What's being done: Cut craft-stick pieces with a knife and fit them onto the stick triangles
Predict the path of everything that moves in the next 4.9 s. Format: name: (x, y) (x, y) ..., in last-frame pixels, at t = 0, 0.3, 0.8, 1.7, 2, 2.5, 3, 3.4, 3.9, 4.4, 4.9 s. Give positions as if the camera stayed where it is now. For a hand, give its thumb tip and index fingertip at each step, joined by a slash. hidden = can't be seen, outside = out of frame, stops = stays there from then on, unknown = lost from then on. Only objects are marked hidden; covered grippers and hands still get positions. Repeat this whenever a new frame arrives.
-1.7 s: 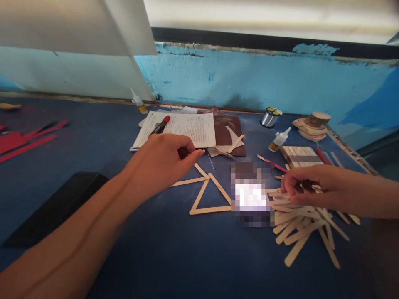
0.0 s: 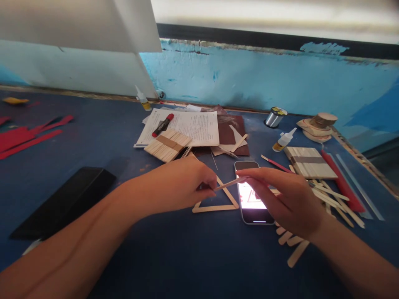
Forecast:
pink-handled craft knife: (276, 164) (276, 164) (276, 164) (276, 164) (276, 164) (276, 164) (276, 164) (276, 164) (281, 162) (274, 154) (284, 158)
wooden craft stick: (228, 184) (223, 181) (220, 186) (220, 186) (220, 185) (220, 186) (218, 186) (224, 156) (210, 156) (225, 177) (232, 178)
left hand: (211, 192)/(211, 201) (207, 191)/(207, 198) (205, 195)/(205, 204) (203, 195)/(201, 205) (203, 195)/(201, 206) (202, 196)/(202, 206) (202, 196)/(202, 204) (222, 176)/(217, 177) (233, 165)/(227, 164) (246, 183)/(249, 173) (247, 175)/(242, 185)
right hand: (252, 185)/(239, 176) (252, 186)/(237, 175) (255, 189)/(230, 180) (272, 165)/(256, 161) (263, 172)/(250, 166) (254, 187)/(235, 178) (251, 189)/(229, 179) (291, 162)/(287, 159) (282, 170)/(285, 174) (256, 168)/(252, 168) (263, 169)/(250, 158)

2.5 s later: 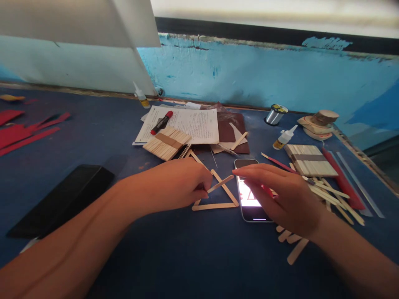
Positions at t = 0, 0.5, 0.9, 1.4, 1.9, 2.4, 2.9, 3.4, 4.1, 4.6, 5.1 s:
pink-handled craft knife: (279, 164) (279, 164) (279, 164) (282, 160) (274, 151) (285, 155) (256, 162) (255, 168) (260, 168) (262, 168) (289, 164)
wooden craft stick: (220, 184) (218, 184) (224, 153) (210, 153) (225, 174) (232, 175) (238, 166) (241, 164) (244, 168) (247, 169) (234, 164)
left hand: (202, 194)/(202, 203) (202, 194)/(202, 202) (222, 173)/(217, 175) (233, 162)/(227, 162) (246, 180)/(250, 170) (248, 172)/(243, 182) (243, 159)/(240, 177) (247, 159)/(245, 177) (249, 166)/(253, 186) (250, 167)/(254, 187) (242, 161)/(243, 174)
right hand: (254, 185)/(236, 175) (252, 187)/(229, 177) (291, 160)/(287, 157) (283, 168)/(285, 171) (257, 165)/(252, 165) (264, 167)/(251, 156) (256, 175)/(241, 171) (254, 175)/(241, 180) (258, 173)/(251, 184) (261, 174)/(253, 185) (280, 182)/(288, 176)

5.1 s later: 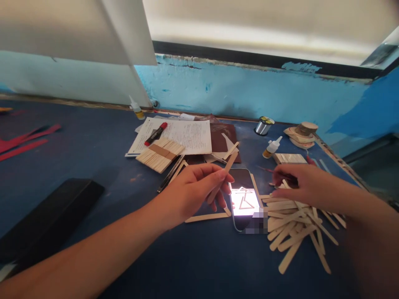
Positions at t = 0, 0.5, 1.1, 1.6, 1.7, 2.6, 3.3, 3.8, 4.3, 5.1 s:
pink-handled craft knife: (274, 173) (258, 171) (252, 173) (252, 174) (253, 174) (251, 174) (250, 185) (249, 186) (246, 186) (244, 189)
wooden craft stick: (224, 174) (224, 178) (227, 184) (226, 184) (227, 184) (235, 196) (236, 195) (237, 199) (232, 201) (230, 196)
wooden craft stick: hidden hidden hidden (253, 187) (254, 187) (238, 197) (238, 197) (238, 200) hidden hidden
left hand: (231, 172)/(232, 184) (235, 174)/(235, 186) (237, 181)/(236, 187) (237, 181)/(234, 187) (237, 181)/(234, 187) (246, 192)/(247, 196) (240, 185)/(243, 193) (242, 189)/(247, 195) (250, 203)/(247, 202) (248, 196)/(246, 202)
right hand: (269, 190)/(276, 184) (253, 184)/(255, 185) (251, 180)/(258, 191) (253, 183)/(257, 191) (253, 183)/(257, 191) (237, 186)/(239, 195) (244, 258)/(236, 160) (238, 253)/(234, 161) (232, 248)/(231, 165) (227, 240)/(230, 163)

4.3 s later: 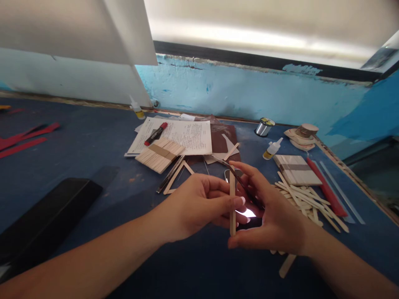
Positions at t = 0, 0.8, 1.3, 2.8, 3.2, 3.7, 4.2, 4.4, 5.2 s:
pink-handled craft knife: (247, 189) (245, 191) (265, 172) (249, 195) (248, 195) (246, 182) (245, 188) stops
wooden craft stick: (233, 203) (230, 198) (235, 219) (232, 203) (230, 204) (225, 195) stops
left hand: (251, 205)/(248, 204) (249, 198)/(246, 204) (252, 221)/(253, 233) (245, 194)/(250, 205) (245, 195)/(250, 202) (242, 189)/(248, 189) (245, 193)/(248, 202) (245, 193)/(246, 204) (239, 188)/(244, 197)
right hand: (233, 252)/(232, 166) (227, 243)/(231, 165) (242, 184)/(237, 186) (230, 248)/(237, 163) (232, 258)/(234, 167) (254, 190)/(237, 178) (249, 193)/(233, 181) (248, 192)/(233, 179) (245, 192)/(232, 181)

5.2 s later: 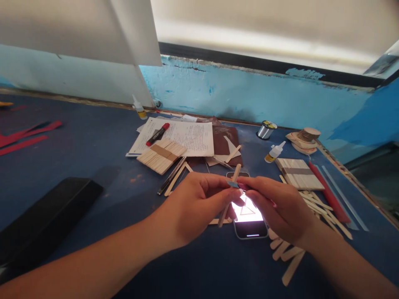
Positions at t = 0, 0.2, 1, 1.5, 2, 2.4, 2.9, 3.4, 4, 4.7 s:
pink-handled craft knife: (247, 189) (246, 188) (246, 187) (246, 188) (246, 187) (245, 187) (245, 187) (247, 187) (245, 183) (246, 180)
wooden craft stick: (229, 196) (229, 196) (232, 190) (233, 190) (232, 189) (232, 188) (234, 188) (237, 183) (235, 179) (232, 176)
left hand: (244, 191)/(248, 201) (246, 193)/(247, 204) (245, 193)/(249, 201) (244, 192)/(249, 200) (246, 193)/(248, 201) (243, 193)/(248, 203) (243, 191)/(244, 215) (245, 191)/(244, 210) (242, 187)/(237, 207) (241, 180)/(236, 197)
right hand: (249, 196)/(235, 184) (250, 195)/(236, 183) (248, 195)/(235, 184) (249, 196)/(235, 185) (248, 196)/(235, 184) (248, 196)/(234, 184) (249, 195)/(235, 182) (250, 196)/(236, 182) (249, 193)/(237, 181) (251, 185)/(240, 172)

